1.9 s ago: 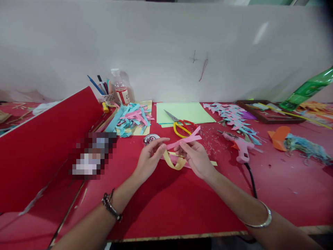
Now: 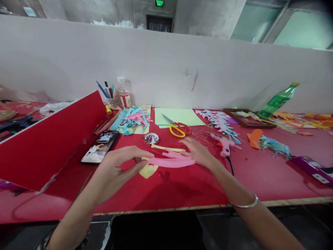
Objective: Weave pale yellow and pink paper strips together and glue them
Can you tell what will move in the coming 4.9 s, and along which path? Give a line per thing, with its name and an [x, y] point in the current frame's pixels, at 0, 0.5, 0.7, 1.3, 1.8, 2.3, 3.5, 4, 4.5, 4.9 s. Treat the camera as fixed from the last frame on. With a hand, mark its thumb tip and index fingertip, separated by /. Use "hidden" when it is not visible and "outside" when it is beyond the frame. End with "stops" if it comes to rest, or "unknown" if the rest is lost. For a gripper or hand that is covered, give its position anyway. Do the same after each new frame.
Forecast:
folded pink paper strip: [171, 162] [170, 159] [168, 155] [165, 155] [163, 152] [160, 148] [164, 147] [166, 147] [165, 151] [165, 151]
pale yellow paper strip: [149, 170] [150, 174] [150, 171] [150, 167] [149, 163] [146, 164] [151, 166] [152, 169] [156, 165] [157, 165]
pale yellow paper strip: [165, 148] [168, 148] [172, 143] [170, 143] [170, 130] [173, 130] hidden hidden [175, 139] [174, 147]
left hand: [145, 162]/[151, 159] [147, 165]/[150, 164] [148, 165]/[149, 167] [149, 163]/[152, 164] [147, 158]/[149, 160] [146, 157]/[149, 158] [153, 159]/[155, 159] [154, 160]/[156, 160] [156, 159]/[159, 160] [155, 157]/[159, 157]
right hand: [182, 149]/[179, 145] [182, 147]/[180, 148] [183, 141]/[184, 143] [185, 131]/[183, 136] [184, 127]/[179, 129] [181, 126]/[177, 128] [190, 124]/[186, 126] [196, 124]/[191, 127] [172, 141]/[169, 142] [168, 146]/[167, 137]

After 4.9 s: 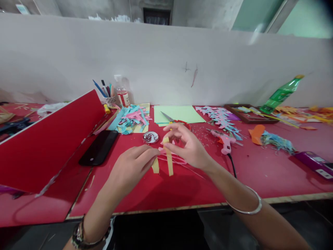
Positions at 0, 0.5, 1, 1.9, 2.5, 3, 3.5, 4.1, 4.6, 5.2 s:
folded pink paper strip: [163, 151] [189, 165] [182, 186] [197, 168] [205, 194] [200, 177] [183, 159] [184, 165] [164, 150] [159, 144]
pale yellow paper strip: [156, 165] [158, 164] [159, 164] [162, 169] [164, 187] [152, 184] [151, 157] [145, 168] [142, 173] [152, 164]
pale yellow paper strip: [168, 151] [171, 168] [169, 171] [168, 174] [176, 218] [162, 192] [151, 168] [155, 170] [160, 174] [154, 165]
left hand: [154, 157]/[158, 157] [157, 155]/[161, 143] [158, 151]/[161, 138] [159, 153]/[163, 137] [170, 173]/[165, 167] [163, 157]/[152, 168] [154, 155]/[158, 167] [154, 148]/[156, 155] [146, 153]/[146, 159] [147, 154]/[149, 155]
right hand: [166, 145]/[165, 137] [166, 147]/[161, 150] [163, 145]/[160, 146] [168, 150]/[162, 152] [168, 172]/[163, 172] [167, 158]/[175, 169] [158, 140]/[166, 154] [158, 151]/[167, 161] [180, 138]/[178, 137] [153, 154]/[152, 155]

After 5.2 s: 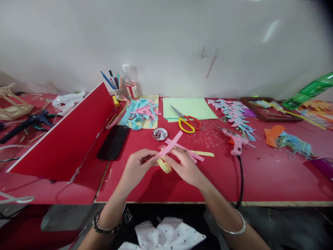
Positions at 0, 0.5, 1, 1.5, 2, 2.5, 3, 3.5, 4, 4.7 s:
folded pink paper strip: [170, 145] [166, 145] [166, 147] [164, 157] [162, 159] stops
pale yellow paper strip: [163, 165] [163, 165] [169, 163] [170, 181] [183, 181] stops
pale yellow paper strip: [166, 168] [166, 168] [171, 165] [195, 177] [174, 176] [183, 176] [183, 180] stops
pale yellow paper strip: [202, 153] [202, 153] [202, 153] [202, 153] [202, 153] [202, 153] [199, 155] [204, 140] [203, 140] [175, 154]
left hand: [160, 157]/[161, 156] [159, 156]/[160, 156] [164, 159]/[160, 147] [163, 187]/[166, 176] [166, 197]/[166, 179] [166, 197]/[166, 179] [165, 196]/[165, 178] [167, 196]/[166, 178] [163, 172]/[165, 171] [167, 162]/[167, 157]
right hand: [165, 156]/[163, 155] [163, 157]/[163, 161] [167, 154]/[166, 159] [168, 172]/[166, 176] [170, 174]/[172, 173] [199, 167]/[200, 169] [205, 154]/[196, 147] [207, 141]/[207, 142] [195, 141]/[194, 146] [170, 155]/[178, 168]

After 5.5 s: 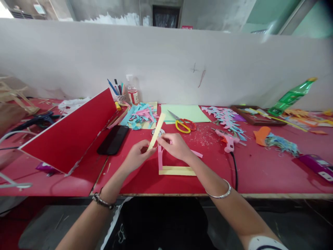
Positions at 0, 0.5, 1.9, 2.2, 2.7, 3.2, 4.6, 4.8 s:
folded pink paper strip: [160, 158] [161, 156] [164, 156] [165, 155] [167, 155] stops
pale yellow paper strip: [157, 131] [139, 131] [157, 132] [163, 141] [169, 153] [175, 161] [161, 148] [160, 150]
left hand: [156, 148]/[154, 150] [140, 141]/[141, 142] [150, 141]/[151, 146] [159, 148]/[159, 151] [165, 155]/[165, 157] [162, 152]/[162, 156] [155, 147]/[156, 152] [154, 146]/[156, 149]
right hand: [158, 139]/[160, 146] [157, 150]/[159, 138] [166, 150]/[166, 150] [167, 150]/[166, 150] [167, 149]/[167, 150] [167, 148]/[168, 150] [168, 142]/[167, 145] [167, 144]/[167, 146]

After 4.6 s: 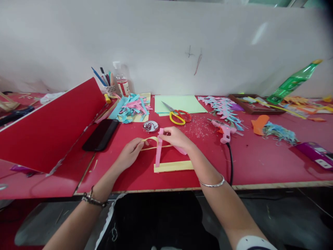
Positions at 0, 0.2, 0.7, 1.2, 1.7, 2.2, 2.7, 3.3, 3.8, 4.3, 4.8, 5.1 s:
pale yellow paper strip: [151, 142] [151, 145] [149, 146] [136, 146] [138, 151] [148, 167] [157, 171] [160, 156] [145, 165] [169, 161] [178, 162] [177, 163]
loose pink paper strips: [181, 149] [181, 149] [181, 149] [181, 149] [181, 149] [181, 149] [181, 149] [181, 149] [181, 149] [181, 149] [180, 138] [177, 131]
left hand: [144, 142]/[147, 147] [143, 141]/[147, 144] [141, 142]/[142, 143] [142, 140]/[143, 149] [146, 148]/[150, 151] [155, 159]/[156, 165] [159, 166]/[160, 158] [159, 158]/[158, 162] [162, 166]/[160, 166] [160, 167]/[160, 166] [162, 167]/[158, 167] [161, 167]/[157, 167]
right hand: [159, 136]/[159, 139] [159, 138]/[159, 140] [160, 137]/[162, 141] [161, 136]/[163, 141] [157, 138]/[161, 142] [155, 138]/[155, 142] [164, 132]/[162, 123] [168, 179]/[167, 158] [159, 175]/[164, 164] [186, 157]/[186, 161] [189, 143]/[183, 146] [181, 128]/[172, 120]

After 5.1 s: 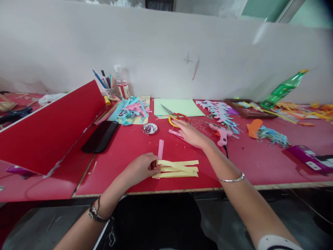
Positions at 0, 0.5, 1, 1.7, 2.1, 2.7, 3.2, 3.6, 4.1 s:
pale yellow paper strip: [177, 175] [177, 175] [177, 175] [165, 172] stops
pale yellow paper strip: [173, 169] [173, 169] [173, 169] [165, 167] [165, 168] [168, 166] [175, 168] [176, 167] [175, 165]
pale yellow paper strip: [177, 165] [178, 165] [168, 164] [175, 160] [178, 161] [177, 158] stops
left hand: [161, 169]/[157, 169] [161, 169]/[156, 170] [159, 169]/[159, 165] [158, 169]/[161, 159] [159, 172]/[159, 159] [160, 165]/[160, 154] stops
right hand: [180, 130]/[171, 123] [187, 132]/[185, 120] [168, 165]/[161, 162] [168, 180]/[163, 169] [168, 176]/[164, 168] [167, 168]/[165, 165] [168, 165]/[171, 171] [169, 165]/[172, 171] [168, 164]/[169, 168]

